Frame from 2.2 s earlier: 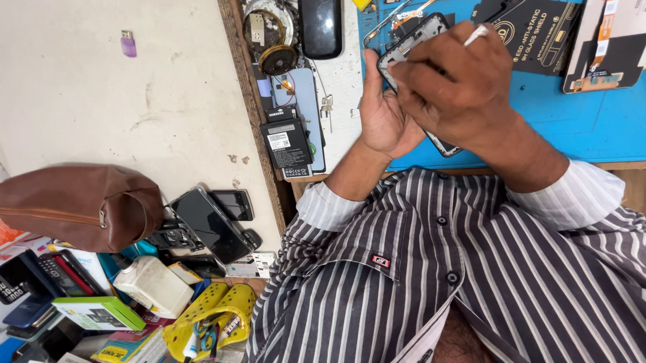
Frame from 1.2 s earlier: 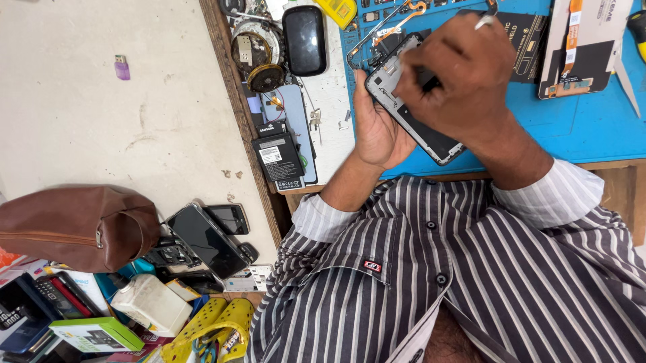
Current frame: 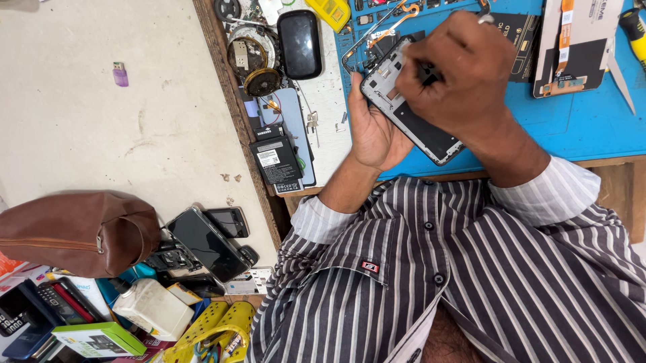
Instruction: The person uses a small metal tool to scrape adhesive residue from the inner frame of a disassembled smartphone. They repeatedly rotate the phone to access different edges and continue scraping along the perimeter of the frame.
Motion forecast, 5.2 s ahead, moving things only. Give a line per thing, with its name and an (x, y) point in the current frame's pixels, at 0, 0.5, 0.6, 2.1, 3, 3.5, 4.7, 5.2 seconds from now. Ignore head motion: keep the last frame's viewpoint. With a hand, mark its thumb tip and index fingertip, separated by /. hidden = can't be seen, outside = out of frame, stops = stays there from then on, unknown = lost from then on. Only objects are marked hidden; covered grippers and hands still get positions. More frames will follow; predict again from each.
grey and black smartphone inner frame: (418, 101) (419, 100) (421, 100) (434, 88) (434, 85) (434, 83) (424, 87) (418, 96)
small metal scraping tool: (422, 70) (428, 65) (433, 60) hidden hidden hidden (409, 123) hidden
left hand: (354, 76)/(415, 61) (354, 76)/(412, 57) (356, 74)/(418, 57) (390, 85)/(421, 91) (388, 87)/(413, 94) (384, 95)/(404, 84) (384, 91)/(408, 84) (384, 98)/(413, 95)
right hand: (413, 60)/(421, 57) (421, 52)/(427, 54) (425, 48)/(426, 45) (393, 136)/(389, 134) (378, 140)/(385, 136) (385, 132)/(386, 130) (391, 113)/(397, 113) (426, 87)/(429, 82)

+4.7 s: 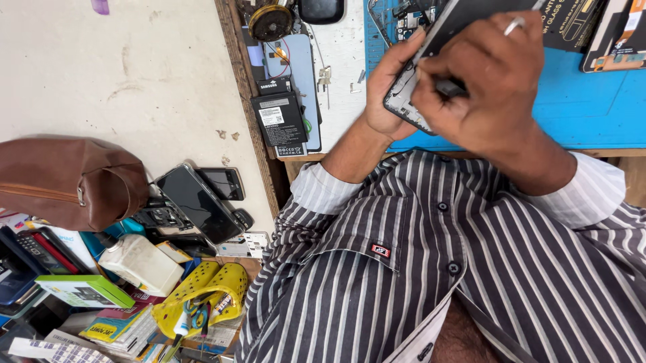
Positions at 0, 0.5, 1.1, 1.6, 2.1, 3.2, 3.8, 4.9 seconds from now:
grey and black smartphone inner frame: (459, 42) (453, 52) (456, 46) (457, 31) (467, 30) (448, 203) (441, 58) (456, 19)
left hand: (410, 44)/(441, 36) (411, 52)/(448, 50) (410, 38)/(447, 43) (408, 31)/(460, 30) (410, 28)/(439, 48) (422, 195)/(459, 202) (392, 64)/(431, 68) (392, 25)/(424, 42)
right hand: (422, 71)/(430, 71) (467, 41)/(472, 35) (442, 59)/(448, 56) (407, 91)/(410, 87) (395, 104)/(401, 101) (414, 239)/(416, 233) (406, 109)/(406, 102) (382, 101)/(392, 95)

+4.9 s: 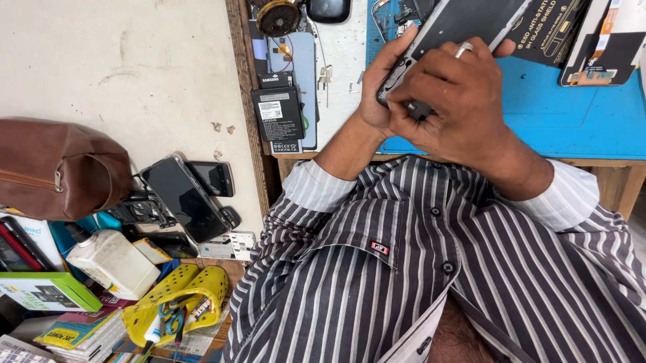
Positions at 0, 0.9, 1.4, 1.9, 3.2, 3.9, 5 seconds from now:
grey and black smartphone inner frame: (456, 38) (451, 43) (453, 46) (453, 43) (454, 50) (445, 63) (459, 53)
left hand: (397, 39)/(426, 56) (400, 58)/(419, 30) (404, 60)/(418, 33) (399, 68)/(415, 29) (401, 66)/(422, 34) (410, 49)/(450, 54) (417, 41)/(479, 37)
right hand: (388, 106)/(399, 101) (387, 102)/(400, 99) (387, 108)/(392, 101) (389, 98)/(399, 90) (390, 105)/(401, 98) (467, 34)/(473, 30) outside

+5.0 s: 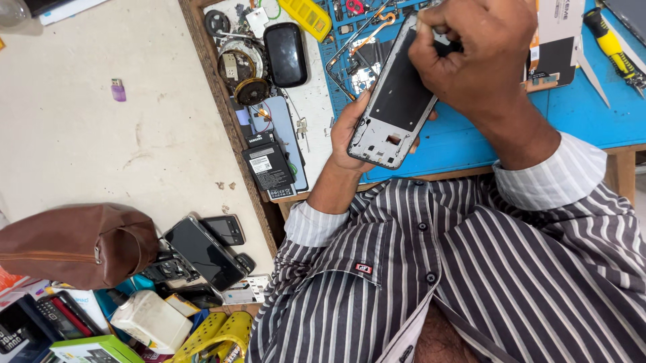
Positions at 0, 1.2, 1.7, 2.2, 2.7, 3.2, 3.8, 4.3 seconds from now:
grey and black smartphone inner frame: (400, 93) (400, 81) (402, 78) (404, 79) (405, 79) (396, 85) (387, 95) (366, 85)
small metal scraping tool: hidden hidden hidden hidden hidden hidden (393, 121) (477, 103)
left hand: (361, 91)/(413, 76) (355, 89)/(384, 87) (356, 93)/(377, 84) (359, 93)/(384, 88) (359, 97)/(375, 78) (352, 91)/(376, 93) (344, 92)/(380, 96) (331, 98)/(375, 69)
right hand: (433, 23)/(436, 29) (349, 146)/(351, 141) (350, 143)/(351, 138) (355, 141)/(356, 137) (352, 142)/(354, 136) (365, 164)/(363, 157) (403, 128)/(404, 114) (469, 107)/(477, 98)

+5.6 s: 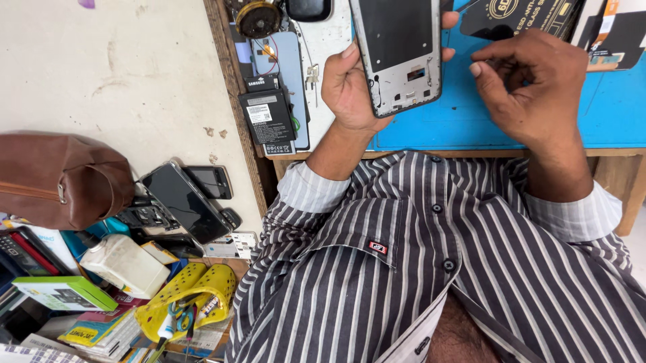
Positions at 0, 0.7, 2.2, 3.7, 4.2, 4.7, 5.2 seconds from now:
grey and black smartphone inner frame: (398, 38) (399, 13) (425, 96) (421, 98) (422, 99) (433, 100) (442, 102)
small metal scraping tool: (485, 63) (484, 53) (490, 64) (475, 73) (470, 63) (481, 73) (489, 49)
left hand: (350, 42)/(411, 0) (358, 32)/outside (439, 74)/(451, 20) (438, 75)/(453, 25) (439, 74)/(457, 24) (446, 80)/(462, 28) (447, 79)/(467, 18)
right hand: (476, 61)/(482, 55) (476, 69)/(478, 46) (496, 68)/(496, 63) (481, 73)/(484, 67) (479, 70)/(487, 66) (482, 78)/(490, 70) (501, 65)/(497, 55)

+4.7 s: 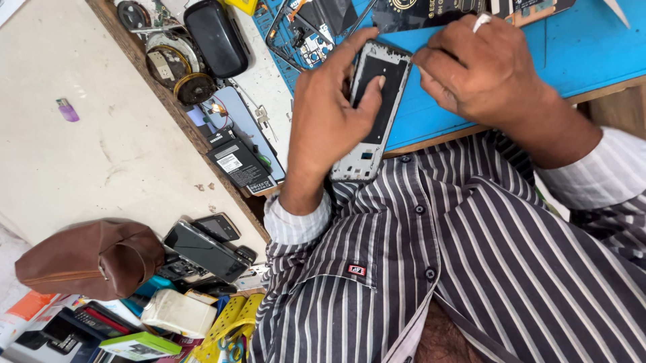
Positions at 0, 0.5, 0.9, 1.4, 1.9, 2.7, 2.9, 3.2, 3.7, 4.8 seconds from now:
grey and black smartphone inner frame: (371, 109) (380, 108) (395, 80) (418, 73) (428, 72) (429, 72) (430, 72) (429, 72) (431, 73) (392, 80)
small metal scraping tool: (415, 61) (410, 36) (438, 23) (453, 17) (436, 15) (448, 27) (448, 28) (440, 30) (449, 24) hidden
left hand: (377, 84)/(369, 29) (377, 84)/(371, 18) (374, 66)/(351, 17) (392, 74)/(363, 23) (401, 76)/(380, 21) (406, 77)/(384, 25) (405, 79)/(384, 22) (405, 78)/(384, 25) (407, 77)/(386, 22) (389, 58)/(377, 10)
right hand: (420, 64)/(422, 56) (432, 46)/(419, 41) (449, 15)/(445, 11) (466, 17)/(465, 11) (438, 27)/(439, 18) (448, 18)/(445, 15) (447, 17)/(444, 15) (430, 26)/(435, 21) (444, 14)/(447, 17) (440, 13)/(429, 6)

